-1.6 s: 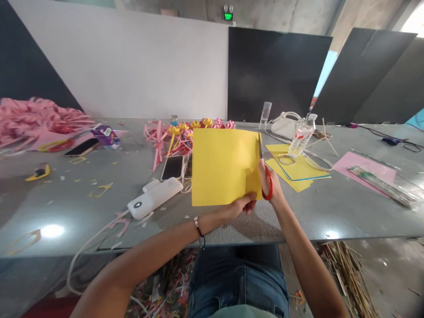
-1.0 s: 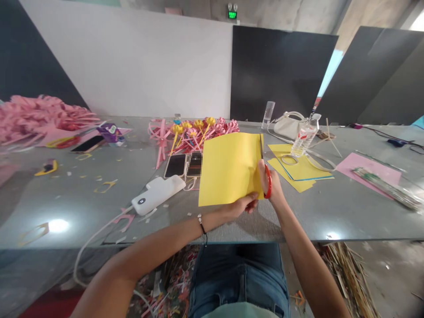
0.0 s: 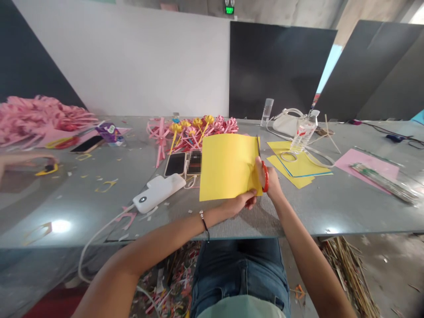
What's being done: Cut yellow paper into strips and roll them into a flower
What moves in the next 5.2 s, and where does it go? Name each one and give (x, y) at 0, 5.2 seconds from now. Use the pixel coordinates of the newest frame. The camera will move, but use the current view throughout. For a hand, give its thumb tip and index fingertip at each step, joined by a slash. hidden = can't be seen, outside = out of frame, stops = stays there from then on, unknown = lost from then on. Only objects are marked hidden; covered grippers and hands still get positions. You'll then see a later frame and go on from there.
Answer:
yellow paper sheet: (229, 166) (263, 159)
red-handled scissors: (263, 167) (292, 155)
left hand: (258, 189)/(255, 201) (207, 174)/(208, 170)
right hand: (256, 159)/(261, 177) (281, 159)/(286, 157)

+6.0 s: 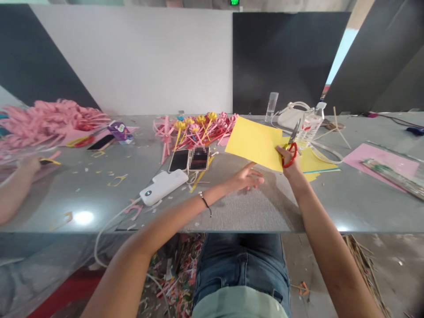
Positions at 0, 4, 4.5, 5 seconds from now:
yellow paper sheet: (256, 143) (254, 162) (254, 163) (255, 151)
red-handled scissors: (291, 147) (277, 154) (277, 153) (287, 146)
right hand: (275, 147)/(277, 147) (274, 162)/(279, 163) (273, 161)/(280, 162) (275, 151)/(281, 154)

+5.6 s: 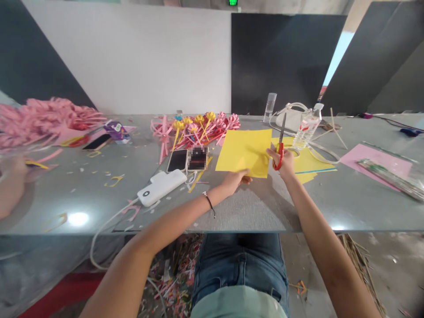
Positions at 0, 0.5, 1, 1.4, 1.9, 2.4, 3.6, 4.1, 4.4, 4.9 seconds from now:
yellow paper sheet: (244, 152) (228, 144) (234, 144) (229, 155) (215, 128) (188, 111) (201, 118) stops
red-handled scissors: (280, 147) (272, 150) (275, 145) (265, 154) (265, 152) hidden (252, 167) stops
left hand: (250, 170)/(250, 172) (236, 153)/(237, 158) (233, 161)/(234, 159) (230, 165)/(231, 162) (229, 152)/(229, 145) (220, 139)/(219, 134) (232, 147)/(238, 149) stops
right hand: (268, 151)/(273, 156) (263, 151)/(266, 159) (275, 153)/(281, 151) (261, 157)/(272, 155) (259, 155)/(272, 154) unknown

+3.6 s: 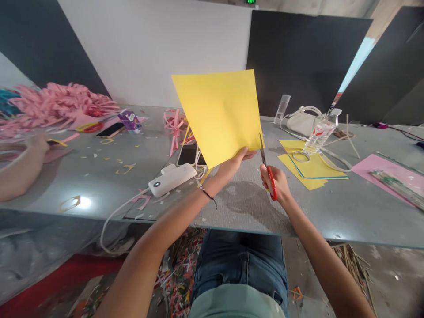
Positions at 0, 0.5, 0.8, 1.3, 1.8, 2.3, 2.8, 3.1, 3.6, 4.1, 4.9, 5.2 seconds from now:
yellow paper sheet: (221, 115) (222, 114) (222, 114) (221, 115) (221, 116) (221, 119) (228, 118) (234, 119) (238, 121) (237, 122) stops
left hand: (249, 146)/(253, 148) (248, 147)/(255, 149) (248, 146)/(254, 147) (248, 146)/(253, 148) (247, 146)/(253, 148) (247, 147)/(251, 147) (251, 149)/(255, 152) (255, 153)/(260, 162) (258, 156)/(261, 164) (259, 156)/(262, 164) (260, 158)/(262, 162) (261, 159)/(262, 160)

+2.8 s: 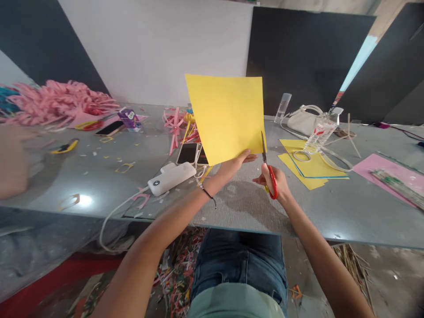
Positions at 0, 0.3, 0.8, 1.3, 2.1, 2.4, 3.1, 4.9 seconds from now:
yellow paper sheet: (228, 117) (234, 118) (238, 119) (237, 120) (237, 123) (238, 124) (240, 126) hidden
red-handled scissors: (268, 165) (270, 164) (271, 164) (272, 165) (272, 164) (273, 164) (274, 163) (282, 162)
left hand: (251, 148)/(255, 151) (256, 152)/(260, 161) (258, 155)/(262, 163) (259, 155)/(262, 163) (260, 157)/(262, 161) stops
right hand: (261, 164)/(262, 178) (265, 163)/(266, 177) (266, 162)/(267, 177) (265, 162)/(268, 178) (265, 161)/(267, 178) (266, 161)/(268, 178) (267, 160)/(266, 177) (277, 157)/(276, 173)

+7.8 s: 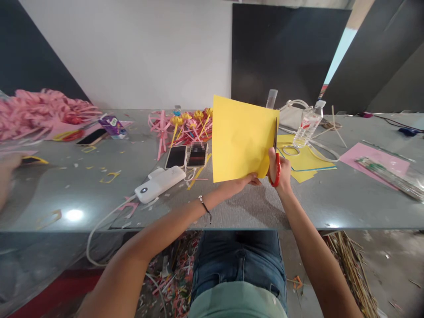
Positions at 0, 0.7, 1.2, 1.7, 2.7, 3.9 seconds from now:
yellow paper sheet: (243, 139) (246, 140) (248, 143) (249, 145) (280, 117) (279, 117)
red-handled scissors: (276, 153) (279, 152) (281, 151) (280, 151) (308, 133) (307, 131)
yellow paper strip: hidden hidden hidden hidden (273, 162) (208, 161)
left hand: (261, 175)/(261, 184) (260, 176)/(261, 184) (262, 178)/(262, 185) (261, 179)/(261, 185) (267, 179)/(268, 178) (206, 177)/(204, 179)
right hand: (270, 148)/(273, 168) (273, 148)/(274, 168) (277, 146)/(277, 166) (276, 147)/(276, 166) (286, 137)/(292, 131) (284, 139)/(290, 132)

